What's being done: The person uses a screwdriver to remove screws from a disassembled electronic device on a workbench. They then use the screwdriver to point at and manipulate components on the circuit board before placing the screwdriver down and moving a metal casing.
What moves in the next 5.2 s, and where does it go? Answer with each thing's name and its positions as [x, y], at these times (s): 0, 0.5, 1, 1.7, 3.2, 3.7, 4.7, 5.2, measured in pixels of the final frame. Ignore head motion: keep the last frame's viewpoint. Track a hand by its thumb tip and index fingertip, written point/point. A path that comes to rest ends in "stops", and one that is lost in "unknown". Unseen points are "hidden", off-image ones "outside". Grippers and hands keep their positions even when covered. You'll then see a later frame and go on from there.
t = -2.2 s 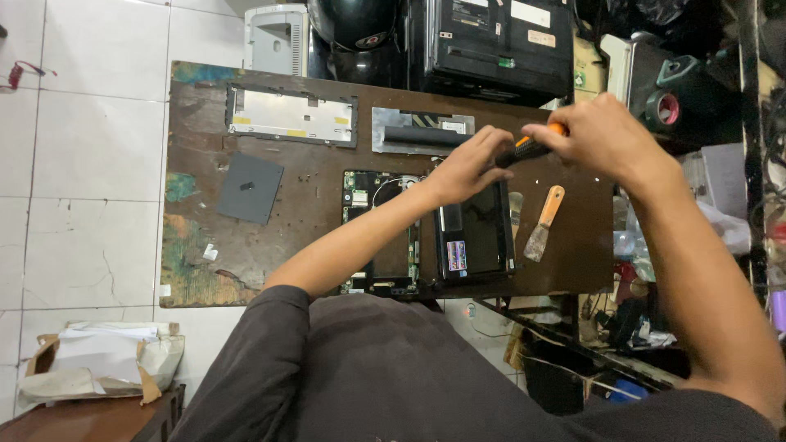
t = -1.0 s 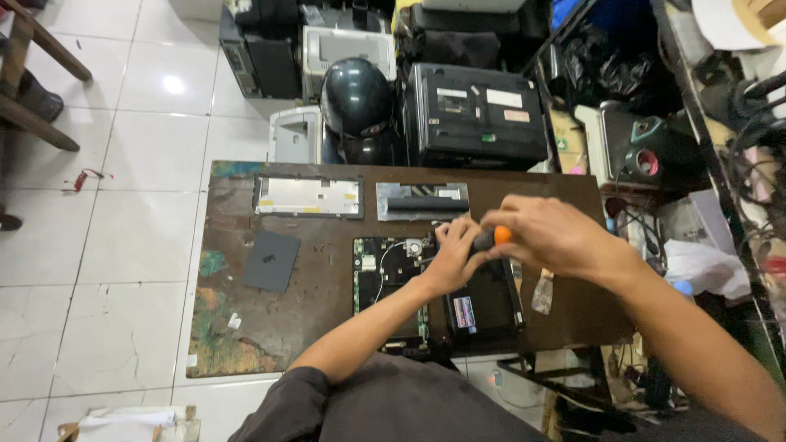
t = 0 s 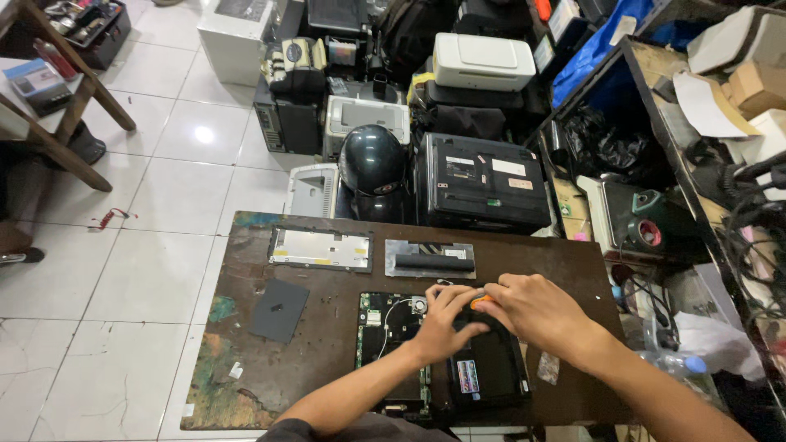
long screwdriver with orange and black handle: [476, 303] [468, 298] [467, 287] [477, 297] [476, 274] [470, 291] [568, 316] [609, 374]
left hand: [489, 328]/[482, 291] [477, 309]/[473, 294] [477, 298]/[467, 300] [492, 302]/[479, 308] [490, 284]/[483, 281] [483, 290]/[480, 292] [405, 337]/[410, 323] [410, 346]/[419, 324]
right hand: [485, 308]/[496, 304] [491, 308]/[477, 290] [461, 297]/[486, 290] [471, 303]/[503, 301] [468, 276]/[484, 271] [488, 312]/[463, 281] [596, 311]/[604, 303] [652, 372]/[656, 375]

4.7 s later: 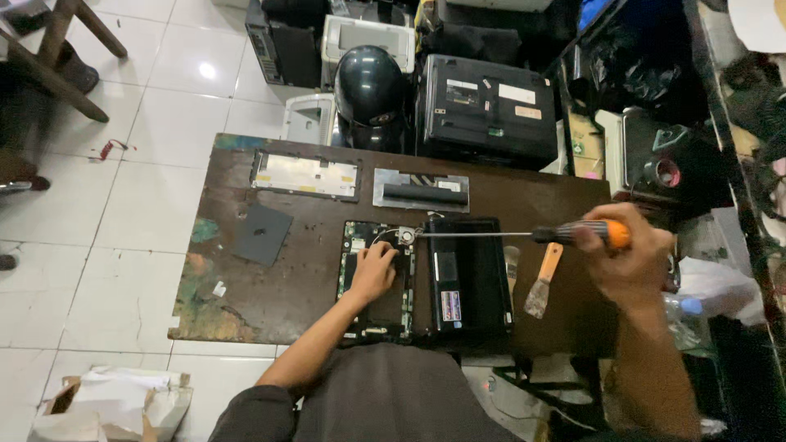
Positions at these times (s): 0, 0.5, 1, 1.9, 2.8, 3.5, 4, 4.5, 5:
long screwdriver with orange and black handle: [550, 235] [591, 299] [582, 320] [507, 322] [532, 344] [536, 360] [545, 377] [509, 373] [504, 380]
left hand: [390, 265]/[396, 251] [396, 274]/[406, 253] [375, 276]/[357, 248] [307, 232]/[314, 228] [308, 229]/[313, 225] [346, 255]/[351, 250] [351, 271]/[350, 267] [345, 286]/[346, 284] [355, 299]/[355, 294]
right hand: [580, 227]/[592, 221] [636, 297]/[641, 301] [626, 322]/[629, 320] [549, 328]/[552, 316] [575, 356]/[579, 345] [591, 382]/[590, 367] [624, 430]/[610, 399] [569, 407]/[563, 385] [555, 410]/[553, 390]

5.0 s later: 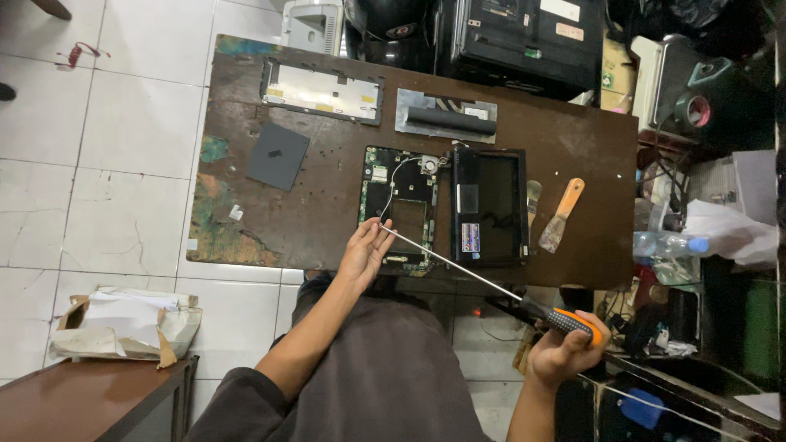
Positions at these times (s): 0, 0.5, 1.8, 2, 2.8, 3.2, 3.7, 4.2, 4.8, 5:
long screwdriver with orange and black handle: [533, 307] [526, 314] [521, 314] [520, 315] [536, 311] [557, 319] [534, 291] [534, 283] stops
left hand: [376, 226]/[377, 221] [382, 228]/[384, 225] [383, 221]/[386, 220] [383, 220]/[386, 219] [393, 222]/[397, 220] [403, 219]/[408, 223] [424, 234]/[423, 220] [425, 232]/[421, 225] stops
right hand: [586, 334]/[580, 317] [566, 348]/[575, 329] [559, 355]/[570, 337] [555, 359]/[572, 338] [576, 345]/[589, 329] [600, 349]/[614, 339] [565, 311]/[579, 303] stops

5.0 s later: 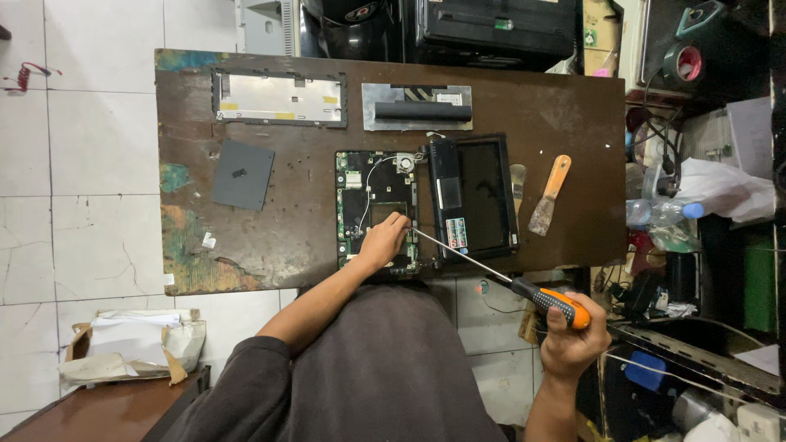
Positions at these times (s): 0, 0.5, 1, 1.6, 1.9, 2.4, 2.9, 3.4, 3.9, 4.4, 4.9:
long screwdriver with orange and black handle: [522, 287] [521, 287] [504, 274] [482, 226] [474, 221] [481, 238] [492, 248] [506, 237] [511, 250] [500, 233] [499, 238]
left hand: [407, 229]/[406, 227] [408, 228]/[405, 229] [406, 229]/[408, 228] [456, 244]/[457, 206] [463, 234]/[470, 209] [468, 266]/[491, 226] [480, 251]/[503, 239] [495, 257]/[496, 231] [499, 275]/[506, 242] [487, 258]/[508, 210] [492, 255]/[508, 223]
right hand: [555, 310]/[571, 298] [554, 311]/[570, 299] [516, 293]/[544, 277] [455, 228]/[511, 230] [457, 242]/[485, 201] [478, 249]/[498, 235] [491, 269]/[487, 232] [505, 234]/[556, 247] [511, 255]/[546, 260] [508, 255]/[512, 216] [509, 269]/[500, 246]

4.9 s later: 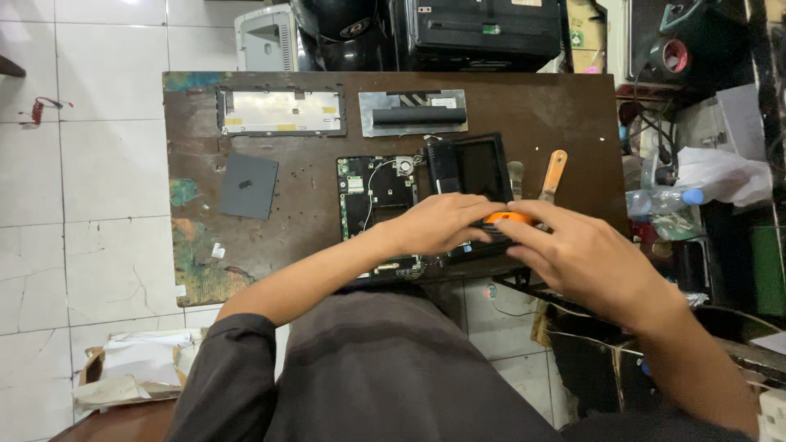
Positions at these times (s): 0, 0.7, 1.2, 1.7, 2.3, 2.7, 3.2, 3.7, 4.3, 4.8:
long screwdriver with orange and black handle: [497, 222] [491, 224] [503, 223] [500, 221] [490, 215] [477, 230] [487, 212] [505, 226] [587, 246] [565, 244]
left hand: [492, 241]/[506, 209] [484, 236]/[508, 208] [500, 239]/[514, 211] [499, 250]/[514, 209] [495, 243]/[502, 214] [494, 257]/[496, 244] [502, 236]/[506, 207] [523, 247]/[533, 222] [399, 209]/[409, 203] [392, 211]/[399, 202]
right hand: [509, 250]/[499, 228] [496, 244]/[489, 228] [505, 217]/[542, 217] [496, 232]/[530, 228] [496, 224]/[503, 206] [474, 243]/[471, 209] [505, 225]/[519, 210] [478, 237]/[492, 203] [632, 238]/[639, 243] [613, 241]/[619, 240]

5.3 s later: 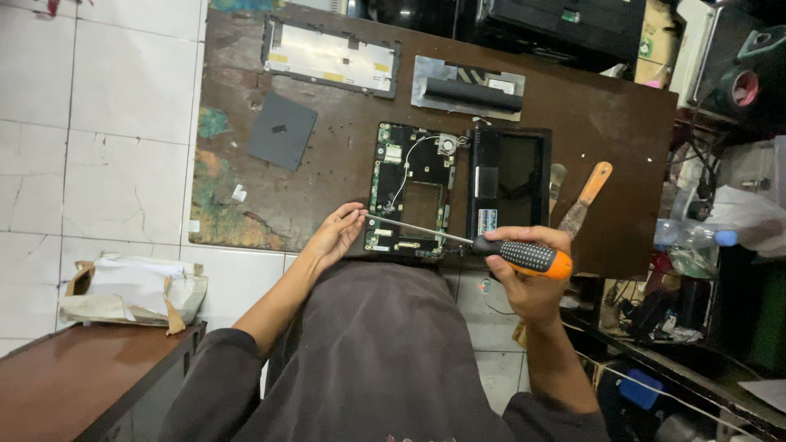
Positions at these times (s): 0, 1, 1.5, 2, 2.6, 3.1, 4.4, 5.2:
long screwdriver with orange and black handle: [486, 246] [513, 259] [534, 275] [542, 279] [547, 285] [548, 286] [546, 289] [531, 285]
left hand: [357, 212]/[361, 205] [356, 222]/[362, 220] [385, 245]/[386, 240] [411, 249]/[411, 244] [410, 248]/[410, 244] [409, 246]/[409, 243] [411, 246]/[407, 246] [413, 247]/[415, 247]
right hand: [484, 252]/[519, 235] [524, 264]/[558, 258] [548, 266]/[582, 268] [556, 274]/[589, 280] [561, 277]/[592, 283] [561, 280]/[593, 286] [557, 281]/[588, 287] [539, 278]/[570, 282]

